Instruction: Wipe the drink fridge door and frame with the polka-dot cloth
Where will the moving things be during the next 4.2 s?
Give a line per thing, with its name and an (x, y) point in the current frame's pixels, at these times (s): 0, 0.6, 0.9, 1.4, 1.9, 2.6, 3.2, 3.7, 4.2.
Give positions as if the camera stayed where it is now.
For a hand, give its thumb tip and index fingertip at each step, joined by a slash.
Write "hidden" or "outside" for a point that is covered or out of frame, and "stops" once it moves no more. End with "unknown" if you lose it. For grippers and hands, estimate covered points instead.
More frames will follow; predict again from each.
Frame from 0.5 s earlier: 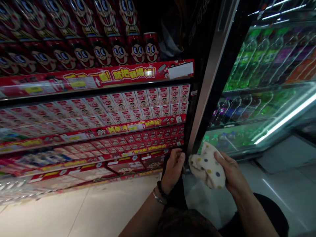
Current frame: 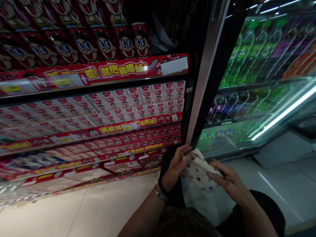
white polka-dot cloth: (200, 172) (198, 161) (198, 160) (195, 164) (194, 163) (201, 169) (198, 163) (196, 166) (196, 161)
left hand: (187, 158)/(189, 147) (201, 166)/(197, 164) (197, 164)/(198, 166) (194, 162)/(195, 165) (195, 164)/(196, 166) (170, 148)/(169, 150) (172, 149)/(171, 151) (193, 162)/(193, 162) (192, 161)/(191, 160)
right hand: (208, 172)/(208, 174) (201, 162)/(201, 167) (197, 164)/(197, 164) (201, 165)/(198, 167) (197, 164)/(197, 173) (229, 157)/(223, 160) (227, 158)/(224, 162) (199, 162)/(198, 166) (202, 165)/(197, 162)

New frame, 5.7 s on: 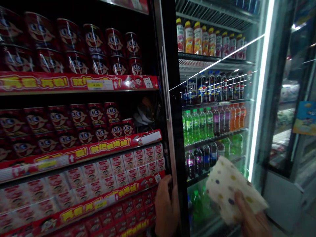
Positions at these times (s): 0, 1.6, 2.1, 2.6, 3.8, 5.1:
white polka-dot cloth: (232, 190) (162, 90) (256, 93) (219, 86) (214, 101) (214, 109)
left hand: (175, 187)/(172, 178) (183, 141)/(165, 130) unknown
right hand: (232, 209)/(233, 195) (165, 104)/(159, 86) (249, 94)/(250, 94) (200, 98)/(212, 82) (196, 116)/(203, 100) (206, 119)/(216, 106)

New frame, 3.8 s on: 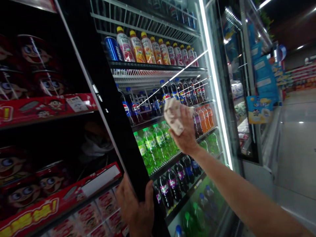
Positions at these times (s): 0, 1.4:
white polka-dot cloth: (175, 115) (180, 122)
left hand: (151, 181)/(127, 173) (157, 196)/(134, 190)
right hand: (161, 136)/(163, 116) (174, 136)/(181, 119)

